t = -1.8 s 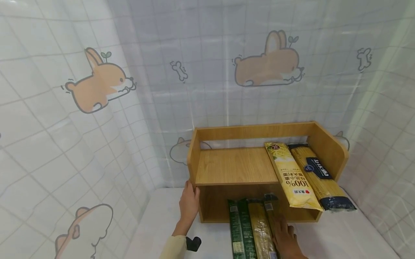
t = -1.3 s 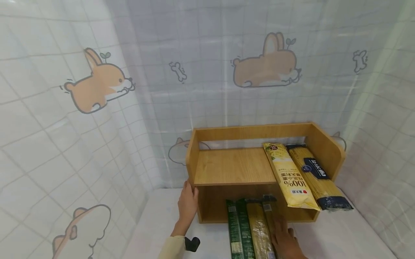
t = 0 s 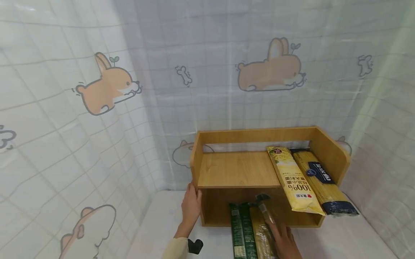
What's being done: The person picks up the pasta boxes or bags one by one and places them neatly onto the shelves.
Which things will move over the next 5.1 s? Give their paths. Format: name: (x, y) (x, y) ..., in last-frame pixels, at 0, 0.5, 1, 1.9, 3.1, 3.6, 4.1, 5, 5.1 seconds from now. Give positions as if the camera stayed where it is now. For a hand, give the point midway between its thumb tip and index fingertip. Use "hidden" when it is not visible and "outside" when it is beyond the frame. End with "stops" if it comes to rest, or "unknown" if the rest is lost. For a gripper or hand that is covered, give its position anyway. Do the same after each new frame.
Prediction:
clear spaghetti bag with blue ends: (274, 227) (268, 224) (264, 222) (263, 220) (266, 207) (268, 197) (270, 187) (269, 177) (269, 175)
right hand: (266, 233) (254, 238) (257, 237) (256, 235) (260, 219) (259, 208) (261, 197) (260, 183) (260, 183)

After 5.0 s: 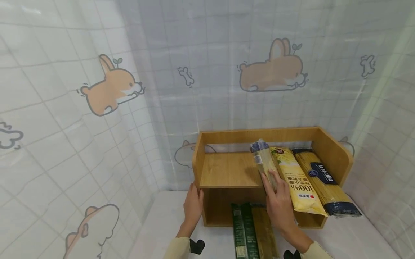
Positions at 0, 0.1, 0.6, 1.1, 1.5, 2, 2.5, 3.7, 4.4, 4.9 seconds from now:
right hand: (262, 184) (262, 183) (262, 176) (262, 172) (263, 171) (258, 171) (257, 172) (256, 172) (247, 180) (240, 187)

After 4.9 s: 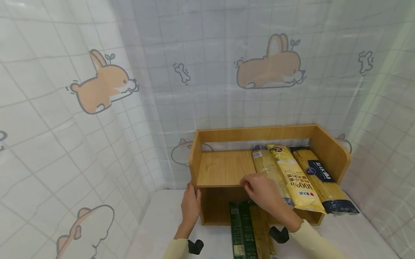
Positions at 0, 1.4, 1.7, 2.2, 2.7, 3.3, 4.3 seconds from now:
right hand: (237, 186) (238, 214) (246, 212) (257, 214) (257, 216) (250, 228) (254, 231)

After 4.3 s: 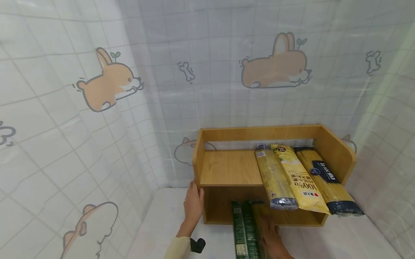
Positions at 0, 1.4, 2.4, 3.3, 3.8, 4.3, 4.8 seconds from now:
clear spaghetti bag with blue ends: (265, 230) (257, 226) (249, 222) (246, 218) (246, 207) (248, 197) (250, 184)
right hand: (257, 231) (249, 227) (242, 231) (238, 229) (240, 219) (241, 208) (241, 193)

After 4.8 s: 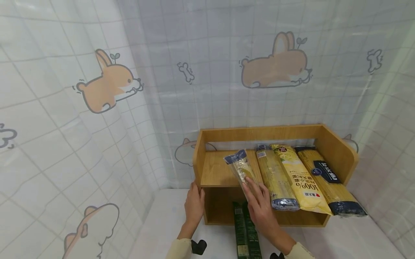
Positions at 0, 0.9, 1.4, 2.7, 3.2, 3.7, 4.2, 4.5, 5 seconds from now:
clear spaghetti bag with blue ends: (250, 185) (252, 176) (251, 171) (252, 174) stops
right hand: (242, 194) (240, 180) (241, 173) (241, 165) (242, 162) (237, 170) (232, 178) (228, 182) (218, 194)

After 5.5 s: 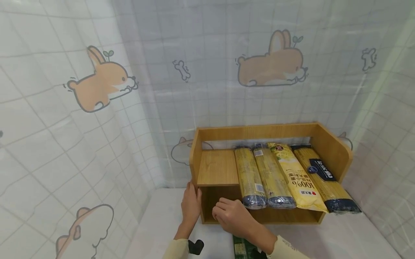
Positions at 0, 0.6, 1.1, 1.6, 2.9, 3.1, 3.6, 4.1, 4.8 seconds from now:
dark green pasta bag: (244, 240) (244, 240) (244, 240) (244, 240) (244, 230) (245, 230) (245, 229) (245, 226) (243, 224)
right hand: (208, 217) (222, 226) (237, 227) (234, 232) (234, 234) (234, 235) (236, 236) (235, 232) (236, 231)

